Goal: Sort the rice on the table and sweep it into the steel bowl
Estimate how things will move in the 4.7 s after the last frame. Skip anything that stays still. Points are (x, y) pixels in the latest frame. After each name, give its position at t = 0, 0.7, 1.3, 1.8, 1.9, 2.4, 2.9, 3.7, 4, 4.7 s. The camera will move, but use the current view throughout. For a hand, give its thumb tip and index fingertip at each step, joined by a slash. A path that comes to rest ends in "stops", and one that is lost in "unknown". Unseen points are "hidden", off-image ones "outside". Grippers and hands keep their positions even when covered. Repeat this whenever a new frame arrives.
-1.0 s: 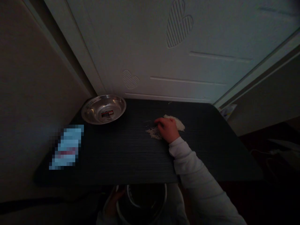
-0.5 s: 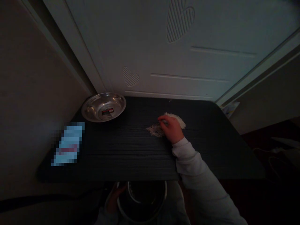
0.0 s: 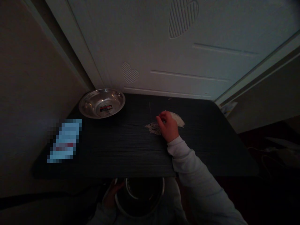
clear plastic scraper: (154, 119) (150, 121) (147, 120) (145, 120) (147, 119) (143, 129) (138, 136) (133, 157) (132, 163) (132, 162)
dark pot with steel rim: (140, 196) (140, 196) (139, 198) (140, 197) (140, 197) (141, 197) (141, 187) (139, 194) stops
pile of white rice: (165, 123) (168, 122) (171, 121) (172, 121) (171, 121) (170, 122) (167, 123) stops
left hand: (122, 185)/(120, 186) (124, 182)/(123, 182) (122, 187)/(120, 187) (124, 184)/(122, 184) (125, 183)/(123, 182) (124, 180)/(124, 179) (121, 183)/(121, 180) (123, 190)/(124, 187) stops
right hand: (158, 118)/(159, 116) (153, 122)/(155, 121) (151, 123)/(153, 122) (150, 124)/(151, 122) (153, 123)/(153, 121) (149, 128)/(147, 126) (142, 138)/(139, 135) (139, 159)/(136, 153) (138, 166)/(135, 160) (138, 165)/(135, 160)

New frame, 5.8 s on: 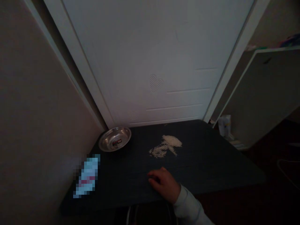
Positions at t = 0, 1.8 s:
right hand: (149, 180)/(146, 177) (148, 186)/(145, 181)

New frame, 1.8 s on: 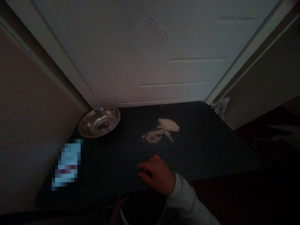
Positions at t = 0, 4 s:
clear plastic scraper: (134, 171) (151, 138)
right hand: (139, 175)/(136, 170) (156, 136)/(153, 134)

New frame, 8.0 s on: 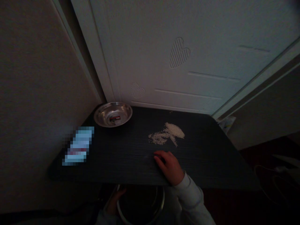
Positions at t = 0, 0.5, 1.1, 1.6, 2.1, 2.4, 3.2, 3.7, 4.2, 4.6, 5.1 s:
clear plastic scraper: (150, 156) (150, 155) (150, 156) (144, 171) (143, 174) (144, 175) (165, 134) (163, 137) (161, 138) stops
dark pot with steel rim: (141, 203) (140, 204) (141, 205) (141, 204) (141, 205) (142, 206) (139, 210) (140, 208) stops
left hand: (124, 194)/(123, 192) (124, 194)/(123, 192) (126, 192)/(124, 191) (128, 191)/(126, 192) (124, 195)/(124, 193) (127, 190)/(129, 189) (123, 192)/(120, 195) (123, 192)/(120, 194) (123, 193)/(120, 194) (124, 192)/(122, 193) (125, 190)/(123, 192)
right hand: (156, 158)/(153, 155) (156, 158)/(153, 153) (160, 160)/(154, 155) (155, 172)/(149, 169) (155, 174)/(148, 174) (155, 173)/(149, 174) (175, 134)/(171, 129) (170, 138)/(166, 133) (168, 140)/(164, 135) (167, 142)/(163, 138) (166, 141)/(161, 137)

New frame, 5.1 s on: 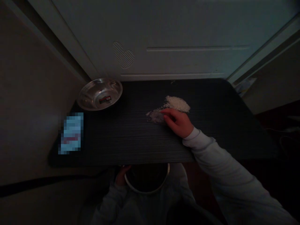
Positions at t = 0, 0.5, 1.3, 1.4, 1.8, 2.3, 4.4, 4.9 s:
clear plastic scraper: (157, 116) (153, 120) (145, 128) (144, 131) (144, 147) (143, 149) (171, 140) (171, 140)
right hand: (165, 118)/(160, 114) (159, 123)/(153, 119) (152, 132)/(147, 128) (152, 134)/(147, 129) (151, 150)/(147, 145) (152, 154)/(146, 148) unknown

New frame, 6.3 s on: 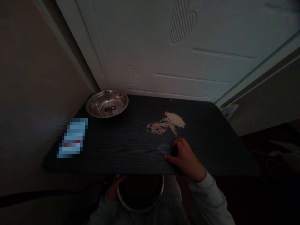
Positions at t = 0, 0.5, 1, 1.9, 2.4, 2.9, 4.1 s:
clear plastic scraper: (166, 151) (164, 161) (164, 165) (166, 163) (174, 131) (170, 134) (167, 136)
right hand: (167, 155)/(171, 147) (168, 169)/(169, 155) (167, 173)/(166, 159) (170, 168)/(171, 166) (179, 133)/(178, 131) (178, 136)/(175, 135) (174, 139)/(172, 137)

